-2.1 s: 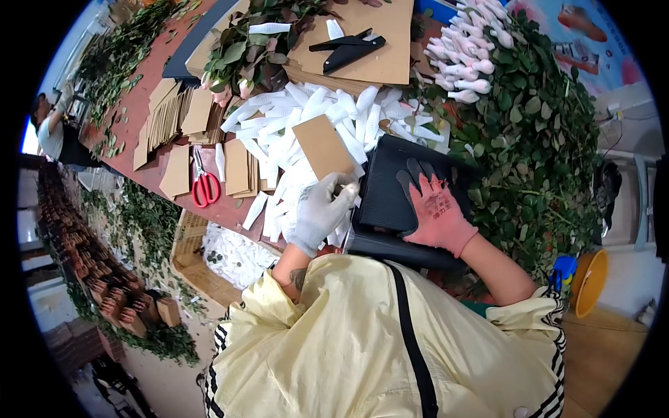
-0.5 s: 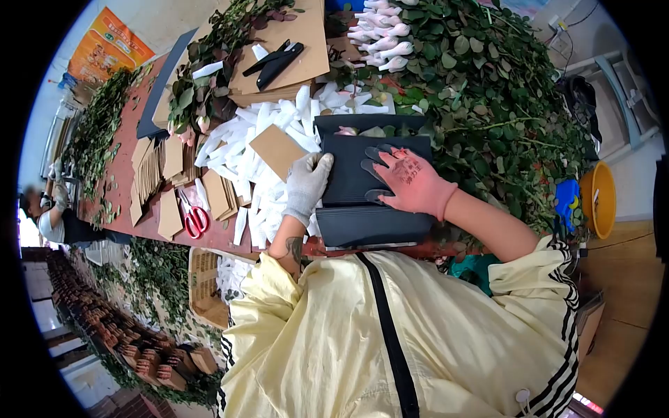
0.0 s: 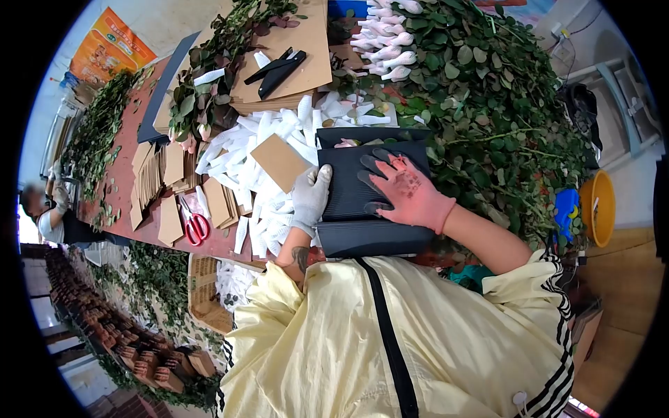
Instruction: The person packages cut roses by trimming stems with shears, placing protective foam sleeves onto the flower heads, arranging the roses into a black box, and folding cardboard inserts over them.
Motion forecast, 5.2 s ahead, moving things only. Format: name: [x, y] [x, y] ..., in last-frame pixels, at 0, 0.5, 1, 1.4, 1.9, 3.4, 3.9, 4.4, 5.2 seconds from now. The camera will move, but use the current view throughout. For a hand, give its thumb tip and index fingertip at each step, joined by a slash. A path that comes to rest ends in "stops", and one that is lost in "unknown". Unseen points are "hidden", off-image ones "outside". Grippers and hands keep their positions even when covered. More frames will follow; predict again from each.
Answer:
black corrugated wrapping sheet: [366, 193] [362, 233] [365, 227] [356, 230] [359, 231] [381, 224] [381, 224] [381, 224] [363, 238]
left hand: [329, 165]/[324, 186] [318, 180]/[325, 165] [367, 209]/[373, 162] [366, 209]/[373, 164] [355, 180]/[364, 158] [366, 204]/[379, 170] [368, 208]/[382, 171] stops
right hand: [380, 211]/[375, 174] [424, 250]/[398, 232] [417, 226]/[402, 197] [407, 241]/[388, 222] [418, 242]/[397, 227] [472, 140]/[469, 123] [463, 147]/[457, 136] [464, 163]/[458, 153] [423, 267]/[417, 253]

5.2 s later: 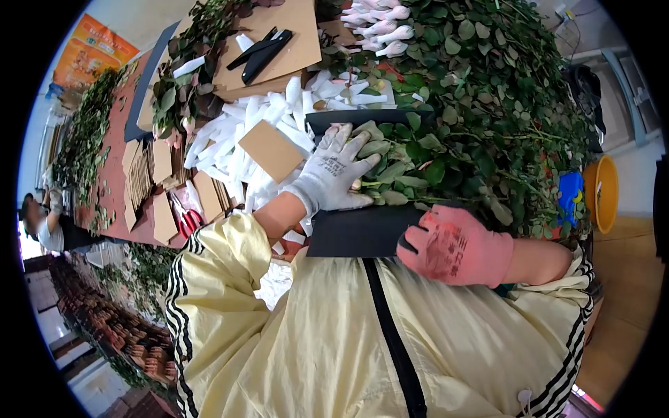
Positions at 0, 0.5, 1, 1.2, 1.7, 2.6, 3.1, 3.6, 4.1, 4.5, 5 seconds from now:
black corrugated wrapping sheet: [361, 232] [370, 225] [374, 178] [373, 175] [353, 173] [352, 173] [391, 188] [380, 208] [374, 205] [373, 205] [353, 197]
brown cardboard insert: [271, 149] [271, 149] [271, 149] [271, 149] [271, 149] [242, 162] [345, 162] [349, 168] [360, 159] [361, 160] [368, 165]
left hand: [367, 199]/[376, 155] [360, 187]/[376, 158] [315, 165]/[315, 153] [328, 149]/[326, 163] [327, 137]/[327, 152] [235, 169]/[231, 153] [327, 159]/[321, 172] [318, 145]/[313, 158] [316, 142]/[318, 158] stops
right hand: [425, 264]/[420, 248] [428, 204]/[419, 194] [411, 146]/[409, 125] [406, 149]/[404, 126] [372, 200]/[367, 159] [359, 199]/[357, 154] [367, 155]/[356, 135] [369, 168]/[354, 150] [379, 161]/[371, 139] [381, 158]/[372, 138] [390, 182]/[390, 141]

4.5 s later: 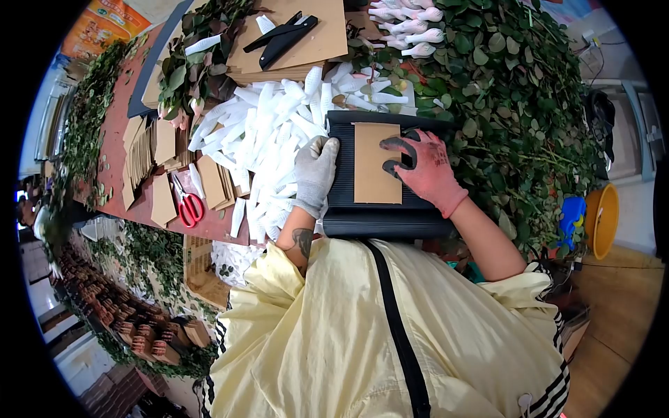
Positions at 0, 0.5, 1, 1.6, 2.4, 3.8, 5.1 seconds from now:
black corrugated wrapping sheet: [387, 212] [367, 201] [377, 216] [373, 213] [383, 220] [376, 217] [374, 215]
black plier stapler: [284, 39] [284, 39] [284, 39] [284, 39] [284, 39] [294, 40] [281, 218]
left hand: [334, 141]/[333, 156] [333, 141]/[334, 152] [334, 138]/[334, 149] [334, 150]/[334, 164] [288, 129]/[285, 129] [309, 59]/[293, 37] [243, 212]/[289, 192]
right hand: [399, 164]/[392, 143] [407, 192]/[413, 150] [392, 210]/[387, 174] [381, 211]/[379, 171] [378, 214]/[375, 170] stops

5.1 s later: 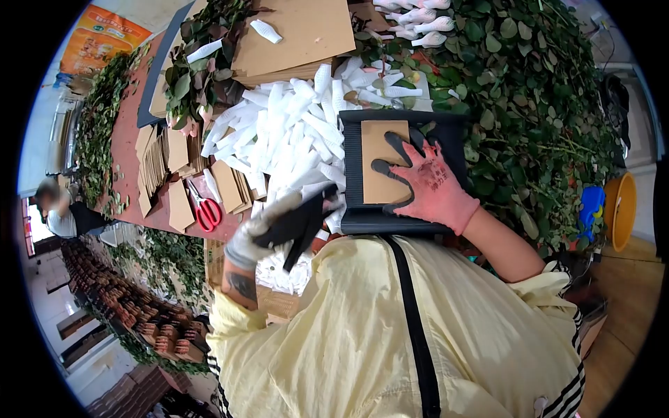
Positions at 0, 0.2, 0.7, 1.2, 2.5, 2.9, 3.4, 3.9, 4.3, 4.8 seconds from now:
black corrugated wrapping sheet: [392, 214] [392, 214] [398, 214] [397, 214] [385, 207] [376, 191] [380, 179] [370, 175] [402, 160] [399, 163]
brown cardboard insert: [386, 162] [385, 162] [385, 162] [385, 162] [385, 161] [390, 160] [405, 164] [394, 165] [389, 170] [392, 172]
black plier stapler: [298, 224] [294, 247] [288, 282] [274, 248] [301, 46] stops
left hand: [258, 221]/[304, 197] [229, 242]/[285, 219] [246, 294]/[290, 243] [252, 287]/[261, 211] [371, 226]/[351, 218] [364, 226]/[349, 218] [360, 227]/[355, 217] [337, 227]/[340, 214] [344, 169]/[350, 154] [352, 152]/[346, 161]
right hand: [395, 215]/[393, 169] [396, 215]/[393, 170] [398, 209]/[390, 168] [398, 210]/[391, 166] [403, 208]/[394, 164] [410, 207]/[401, 165] [431, 209]/[416, 174] [413, 196]/[400, 172] [404, 205]/[401, 187] [408, 198]/[401, 188]

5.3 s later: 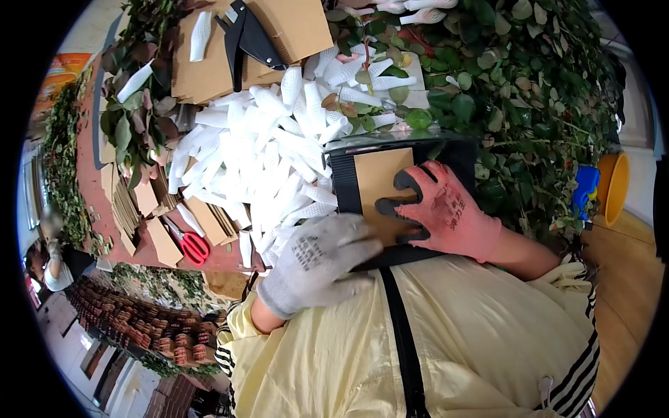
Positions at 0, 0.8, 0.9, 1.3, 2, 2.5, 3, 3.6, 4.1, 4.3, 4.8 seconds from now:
black corrugated wrapping sheet: [402, 199] [421, 207] [421, 209] [420, 210] [421, 212] [455, 220] [458, 207] [453, 205] [452, 203] [450, 207] [452, 215]
brown cardboard insert: [385, 194] [391, 207] [391, 210] [392, 211] [393, 211] [407, 211] [406, 206] [403, 202] [400, 203] [400, 204] [404, 210]
left hand: [367, 282]/[375, 248] [376, 279]/[383, 259] [378, 277]/[384, 258] [382, 275]/[388, 259] [402, 283]/[398, 243] [404, 280]/[409, 241] [405, 275]/[410, 239] [406, 270]/[405, 237] [402, 270]/[403, 237] [404, 274]/[405, 239] [403, 277]/[403, 243]
right hand: [407, 240]/[395, 211] [420, 243]/[409, 215] [420, 243]/[409, 214] [421, 241]/[412, 213] [420, 238]/[415, 217] [555, 166]/[555, 130] outside unknown

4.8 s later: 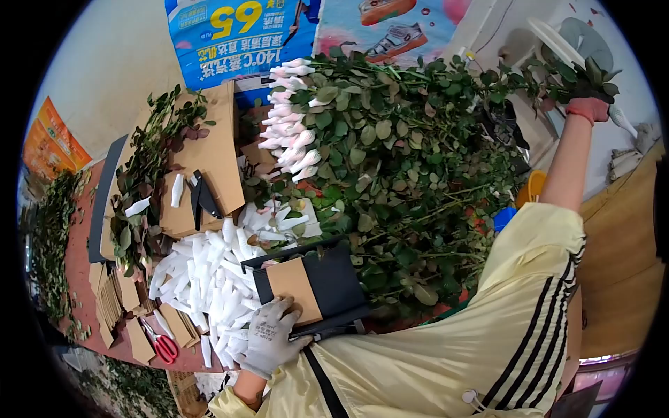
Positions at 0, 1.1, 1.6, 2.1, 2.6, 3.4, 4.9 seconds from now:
brown cardboard insert: [294, 291] [295, 295] [294, 297] [273, 323] [273, 323] [273, 323] hidden
pink rose with leafy stem: [575, 84] [580, 86] [567, 78] [397, 272] [349, 331] [438, 304] [393, 291]
white foam net sleeve: hidden [615, 82] [587, 51] [350, 261] [313, 343] hidden hidden
left hand: [308, 339]/[299, 313] [309, 340]/[300, 313] [306, 341]/[299, 314] [299, 365]/[275, 310] [282, 361]/[277, 345] [399, 366]/[403, 328] [321, 366]/[331, 353]
right hand: [580, 73]/[592, 77] [591, 83]/[597, 74] [570, 66]/[575, 57] [406, 280]/[380, 237] [363, 336]/[335, 312] [390, 314]/[392, 264] [389, 311]/[367, 276]

